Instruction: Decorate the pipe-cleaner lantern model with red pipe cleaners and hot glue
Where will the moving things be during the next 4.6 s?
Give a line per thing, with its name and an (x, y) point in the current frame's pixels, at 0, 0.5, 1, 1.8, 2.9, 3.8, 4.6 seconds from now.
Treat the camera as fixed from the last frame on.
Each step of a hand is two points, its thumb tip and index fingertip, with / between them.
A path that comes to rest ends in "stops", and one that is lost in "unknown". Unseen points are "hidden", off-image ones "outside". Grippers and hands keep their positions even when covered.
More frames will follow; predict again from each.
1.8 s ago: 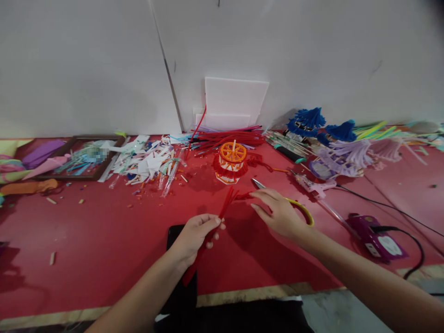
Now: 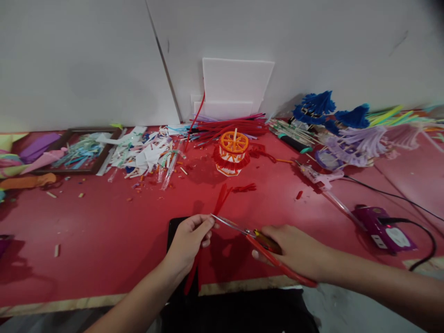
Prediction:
scissors with red and yellow handles: (250, 233) (229, 224) (225, 220) (211, 220) (211, 220) (282, 190) (272, 194)
bundle of long red pipe cleaners: (201, 245) (179, 241) (174, 239) (161, 242) (153, 248) hidden (146, 231)
left hand: (218, 218)/(216, 224) (199, 211)/(198, 218) (196, 209)/(194, 213) (190, 212)/(184, 217) (182, 213)/(181, 220) (186, 200)/(182, 192) unknown
right hand: (251, 251)/(262, 247) (231, 243)/(243, 238) (225, 236)/(242, 238) (209, 236)/(232, 237) (207, 235)/(235, 237) (283, 205)/(294, 212) (271, 224)/(281, 200)

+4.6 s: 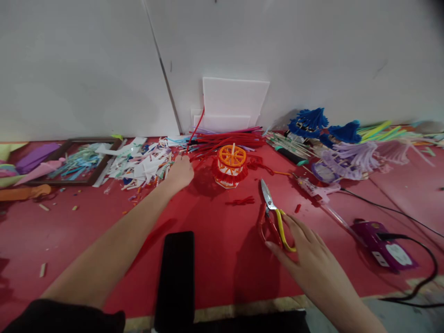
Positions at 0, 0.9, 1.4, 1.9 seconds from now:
bunch of short red pipe-cleaner pieces: hidden hidden (175, 206) (168, 216)
right hand: (271, 240)/(281, 215) (336, 195)/(322, 184) (329, 195)/(319, 189) unknown

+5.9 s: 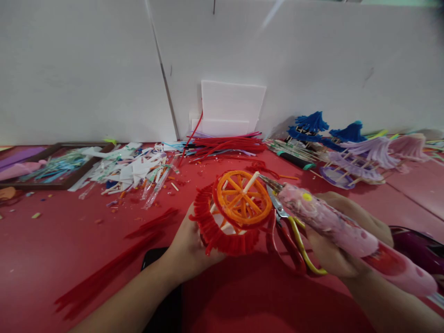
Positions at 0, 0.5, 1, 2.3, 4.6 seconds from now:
orange and red pipe-cleaner lantern: (234, 210) (234, 209) (227, 204) (215, 197) (231, 203)
pink hot glue gun: hidden hidden (328, 233) (326, 239) (323, 199)
left hand: (238, 248)/(243, 226) (242, 251)/(244, 217) (241, 246)/(235, 211) (229, 223)/(213, 197) (235, 247)/(225, 209)

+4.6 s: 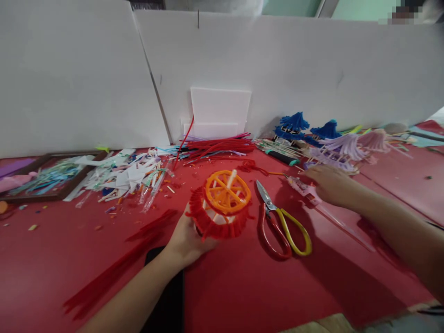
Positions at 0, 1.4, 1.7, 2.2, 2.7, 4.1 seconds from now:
single short red pipe cleaner: hidden (256, 133) (235, 155) (244, 163) (261, 167) (225, 184)
left hand: (229, 238)/(219, 207) (209, 158)/(202, 132) (233, 167)/(232, 165) (224, 154)/(224, 152) (232, 164)/(232, 164) (205, 166)/(196, 169)
right hand: (316, 183)/(299, 178) (258, 138)/(252, 136) (233, 162)/(231, 159) (230, 175)/(226, 153) (239, 174)/(239, 170) (247, 186)/(244, 193)

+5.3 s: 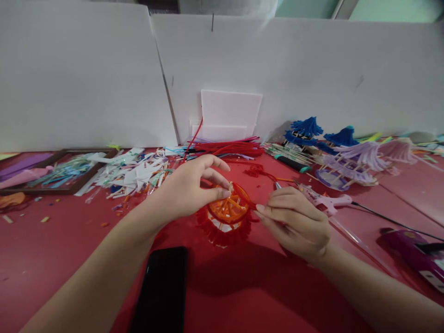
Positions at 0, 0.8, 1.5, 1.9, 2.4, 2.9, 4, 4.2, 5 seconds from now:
right hand: (261, 211)/(257, 214) (258, 213)/(249, 212) (260, 214)/(249, 216) (260, 212)/(249, 216) (262, 210)/(250, 215) (263, 210)/(248, 216) (258, 206)/(248, 213) (258, 212)/(250, 208) (240, 197)/(240, 199)

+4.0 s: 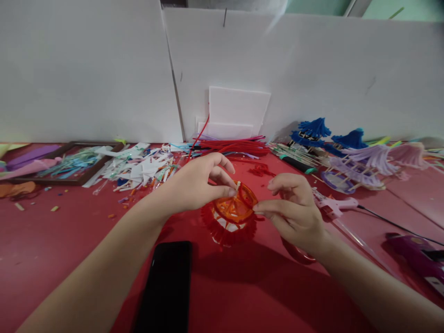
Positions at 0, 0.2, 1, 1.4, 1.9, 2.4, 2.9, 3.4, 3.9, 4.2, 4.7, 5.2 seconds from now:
pink hot glue gun: (334, 205) (334, 205) (334, 205) (334, 205) (334, 205) (334, 205) (334, 205) (334, 205) (334, 205) (339, 207) hidden (284, 176)
single short red pipe cleaner: (247, 201) (249, 200) (245, 198) (246, 199) (246, 200) (251, 203) (252, 204) (251, 203) (249, 204) (246, 206) (235, 211) hidden
left hand: (237, 192)/(233, 178) (238, 192)/(233, 178) (235, 195)/(235, 180) (235, 196)/(236, 180) (237, 196)/(236, 181) (238, 196)/(235, 182) (239, 198)/(234, 182) (240, 194)/(235, 180) (241, 221)/(220, 170) (242, 228)/(208, 186) (216, 217)/(213, 179) (243, 199)/(227, 172)
right hand: (265, 204)/(254, 210) (265, 210)/(257, 205) (248, 194)/(248, 196) (247, 196)/(248, 198) (246, 195)/(247, 196) (247, 190)/(238, 182) (244, 190)/(239, 189) (264, 170)/(255, 160) (339, 195)/(327, 186) (344, 205)/(329, 198) (341, 173)/(351, 173) (269, 179)/(266, 168)

